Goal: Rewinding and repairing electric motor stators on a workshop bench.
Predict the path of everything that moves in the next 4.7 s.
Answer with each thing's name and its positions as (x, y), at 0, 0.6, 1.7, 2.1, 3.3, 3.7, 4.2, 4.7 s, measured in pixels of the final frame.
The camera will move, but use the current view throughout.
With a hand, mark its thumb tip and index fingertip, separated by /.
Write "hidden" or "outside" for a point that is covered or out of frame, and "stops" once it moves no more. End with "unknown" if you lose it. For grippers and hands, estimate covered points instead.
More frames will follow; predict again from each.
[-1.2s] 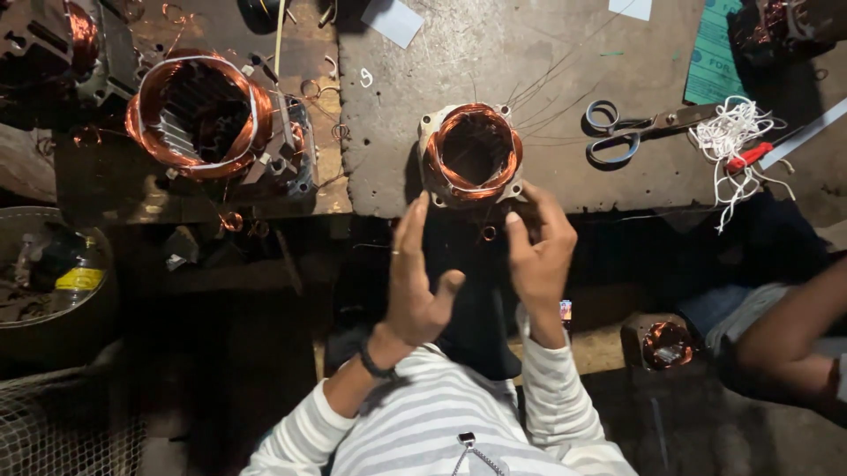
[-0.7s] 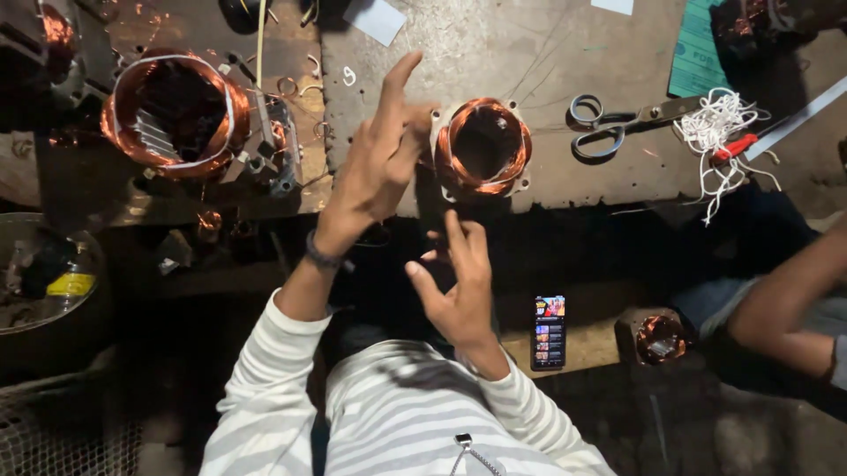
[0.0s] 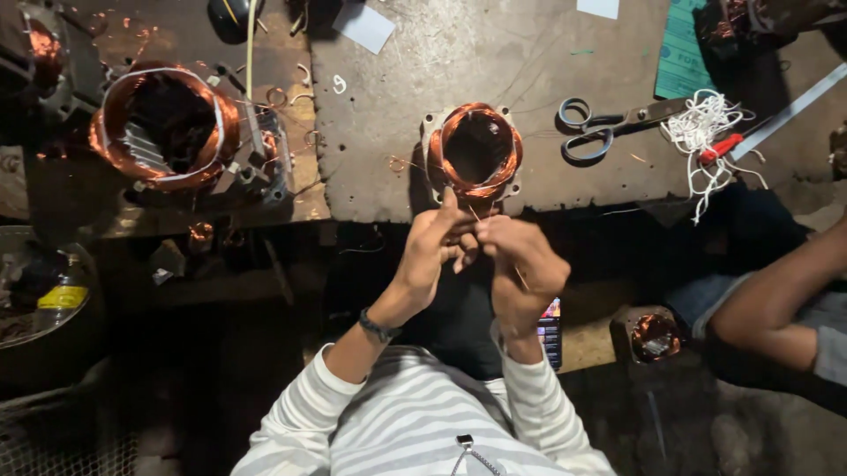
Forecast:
left hand: (447, 197)/(490, 223) (487, 272)/(486, 268) (473, 246)/(483, 221) (472, 269)/(487, 222) (450, 251)/(421, 197) (400, 176)/(360, 97) (423, 212)/(442, 226) (481, 238)/(494, 254)
right hand: (491, 239)/(488, 230) (503, 237)/(506, 214) (500, 227)/(499, 223) (480, 249)/(476, 250) (525, 212)/(528, 183) (416, 262)/(458, 213) (470, 196)/(498, 172) (543, 273)/(530, 279)

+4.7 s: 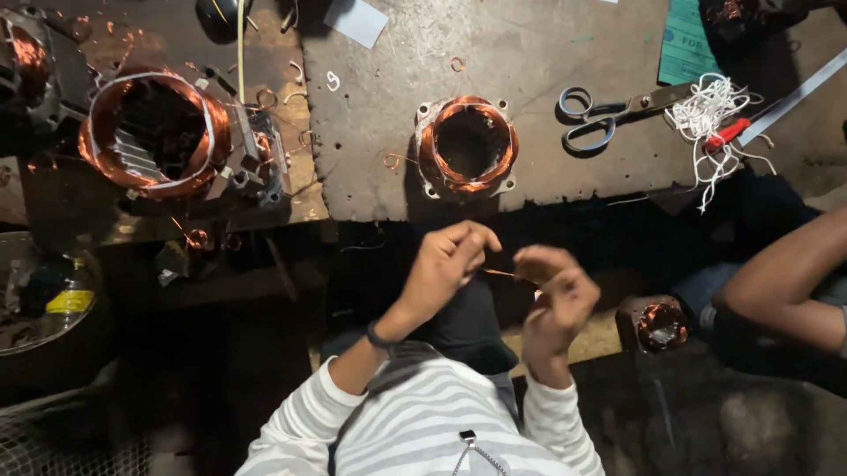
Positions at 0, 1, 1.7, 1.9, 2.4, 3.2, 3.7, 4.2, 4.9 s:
left hand: (481, 236)/(494, 252) (475, 235)/(486, 220) (478, 267)/(488, 223) (478, 271)/(491, 222) (473, 263)/(492, 222) (401, 180)/(363, 98) (446, 230)/(458, 243) (472, 215)/(508, 228) (468, 242)/(493, 214)
right hand: (544, 270)/(530, 276) (490, 217)/(493, 214) (485, 248)/(481, 244) (517, 228)/(501, 218) (502, 228)/(491, 223) (417, 262)/(463, 209) (457, 188)/(482, 155) (509, 281)/(506, 281) (501, 252)/(499, 238)

